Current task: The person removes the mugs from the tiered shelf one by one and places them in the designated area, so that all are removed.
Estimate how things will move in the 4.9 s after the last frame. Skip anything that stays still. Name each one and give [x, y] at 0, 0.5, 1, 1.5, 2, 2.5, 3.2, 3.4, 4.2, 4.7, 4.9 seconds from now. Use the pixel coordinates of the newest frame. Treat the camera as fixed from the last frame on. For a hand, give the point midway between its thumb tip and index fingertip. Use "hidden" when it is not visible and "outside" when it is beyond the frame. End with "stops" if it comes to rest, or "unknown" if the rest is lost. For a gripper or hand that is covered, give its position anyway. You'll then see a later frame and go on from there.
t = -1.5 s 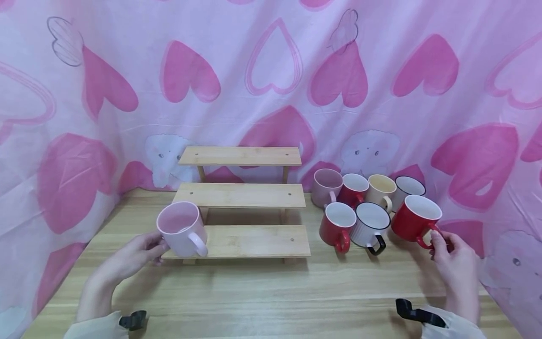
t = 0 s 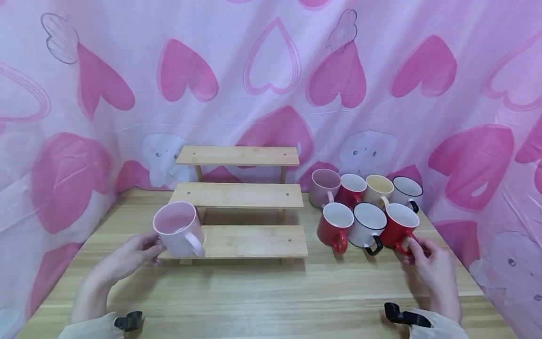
right hand: [414, 243] [413, 246] [410, 244] [414, 241] [384, 226] [307, 231] [224, 252] [209, 248] [184, 253] [186, 251] [189, 247]

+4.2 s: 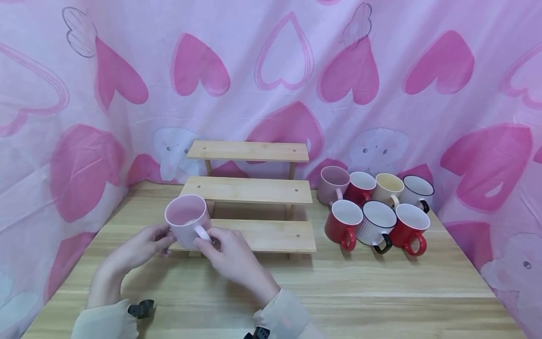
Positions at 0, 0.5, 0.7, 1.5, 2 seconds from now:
light pink mug: [189, 222] [189, 221] [191, 222] [253, 206] [316, 200]
right hand: [195, 246] [197, 243] [200, 240] [269, 233] [335, 224]

